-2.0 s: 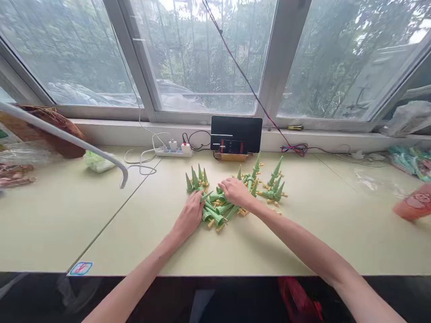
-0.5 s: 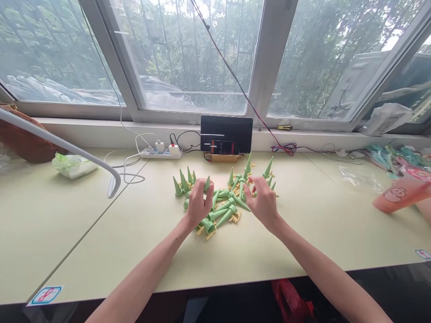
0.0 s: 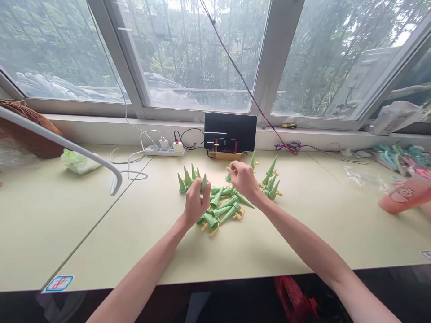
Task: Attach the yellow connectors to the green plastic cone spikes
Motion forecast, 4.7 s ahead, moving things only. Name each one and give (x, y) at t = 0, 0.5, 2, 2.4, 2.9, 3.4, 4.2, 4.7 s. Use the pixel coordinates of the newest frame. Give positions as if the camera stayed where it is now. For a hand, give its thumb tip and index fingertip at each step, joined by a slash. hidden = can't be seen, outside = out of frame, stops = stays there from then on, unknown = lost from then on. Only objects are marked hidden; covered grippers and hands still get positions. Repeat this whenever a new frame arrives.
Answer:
green plastic cone spike: (203, 186) (206, 184) (212, 185) (214, 185) (203, 188) (206, 186) (224, 194) (221, 191)
green plastic cone spike: (229, 176) (220, 177) stops
green plastic cone spike: (229, 214) (229, 214) (228, 214) (227, 214) (229, 182) (215, 183) (210, 182) (210, 182)
left hand: (208, 184)/(209, 189) (211, 183)/(211, 189) (221, 187)/(220, 195) (222, 190)/(220, 197) (210, 189)/(213, 194) (213, 187)/(214, 195) (231, 197)/(230, 196) (228, 193)/(227, 191)
right hand: (230, 168)/(230, 174) (219, 171)/(219, 169) (242, 208)/(240, 210) (234, 212)/(238, 211) (236, 181)/(241, 185) (222, 178)/(222, 181) (241, 219)/(240, 217) (234, 215)/(238, 214)

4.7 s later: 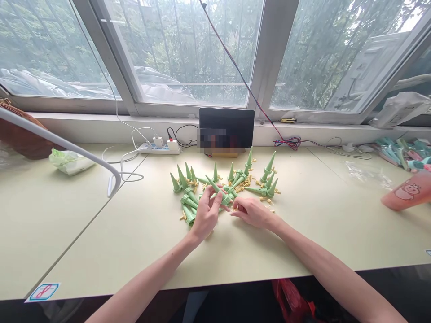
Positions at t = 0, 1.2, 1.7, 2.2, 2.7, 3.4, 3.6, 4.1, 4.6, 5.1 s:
green plastic cone spike: (217, 189) (220, 191) (219, 193) (221, 193) (221, 193) (221, 193) (221, 192) (223, 194) (224, 195) (225, 197)
small yellow connector: (234, 209) (238, 197) (235, 199) (237, 198) (237, 199) (236, 199) (235, 198) stops
left hand: (224, 192)/(223, 189) (224, 193)/(225, 189) (225, 191)/(224, 190) (228, 194)/(223, 191) (228, 194)/(226, 191) (228, 193)/(227, 193) (227, 192)/(227, 192) (228, 195)/(229, 192) (229, 196)/(228, 195) (230, 201)/(229, 197)
right hand: (232, 213)/(235, 212) (240, 198)/(238, 198) (238, 199)/(237, 199) (240, 199)/(240, 198) (240, 198)/(239, 199) (237, 199)/(236, 200) stops

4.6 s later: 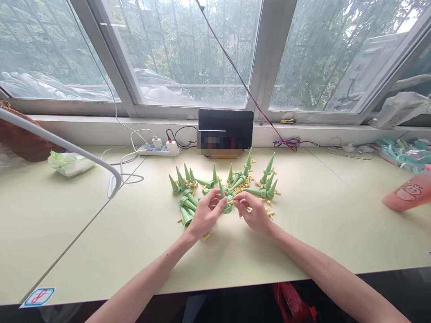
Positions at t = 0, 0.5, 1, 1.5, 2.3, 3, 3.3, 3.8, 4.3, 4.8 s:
right hand: (235, 202)/(234, 203) (235, 202)/(235, 205) (235, 205)/(231, 196) (236, 205)/(230, 202) (234, 205)/(232, 207) (233, 206)/(234, 210) (233, 204)/(235, 209) (236, 200)/(242, 210) stops

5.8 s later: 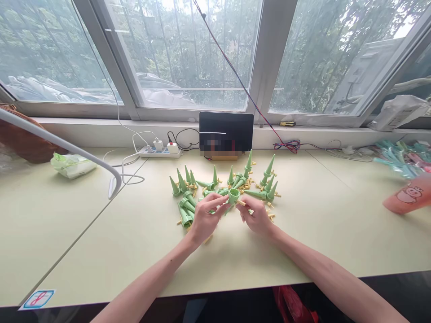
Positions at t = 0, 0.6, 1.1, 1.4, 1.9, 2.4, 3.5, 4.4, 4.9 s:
green plastic cone spike: (233, 197) (229, 201) (228, 203) (230, 204) (233, 201) (229, 202) (231, 197) (229, 206) (231, 206)
left hand: (229, 205)/(232, 200) (218, 192)/(223, 209) (226, 197)/(226, 217) (228, 201)/(228, 213) (231, 204)/(232, 203) (226, 198)/(227, 211) (233, 205)/(232, 198) (229, 201)/(229, 220) (235, 209)/(235, 213)

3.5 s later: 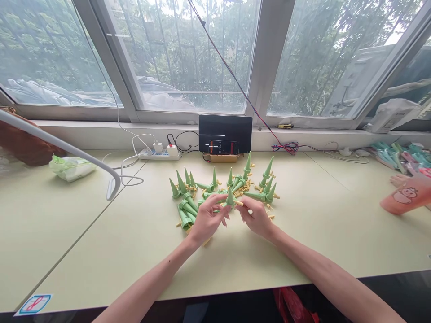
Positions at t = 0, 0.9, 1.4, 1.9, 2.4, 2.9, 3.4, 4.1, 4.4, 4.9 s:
green plastic cone spike: (230, 199) (228, 208) (230, 208) (230, 203) (227, 202) (226, 204) (230, 204) (233, 204) stops
small yellow connector: (239, 203) (236, 208) (239, 205) (238, 206) (236, 208) (235, 211) (239, 207) (241, 204) stops
left hand: (232, 207)/(231, 199) (229, 203)/(228, 221) (234, 211)/(234, 215) (235, 211)/(235, 210) (221, 195)/(224, 218) (222, 196)/(228, 220) (225, 199)/(231, 220) (230, 205)/(233, 207) (233, 208)/(235, 198) (234, 212)/(237, 195)

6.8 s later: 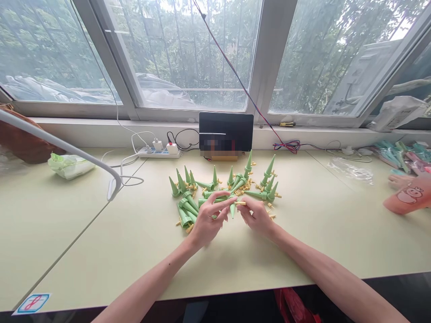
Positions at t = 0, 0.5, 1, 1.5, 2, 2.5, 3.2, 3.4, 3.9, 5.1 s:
left hand: (230, 207)/(238, 200) (229, 202)/(224, 220) (234, 208)/(230, 214) (234, 210)/(235, 204) (232, 210)/(233, 201) (229, 204)/(231, 197) (226, 199)/(226, 218) (227, 201)/(227, 219) (231, 205)/(232, 203) (232, 207)/(232, 203)

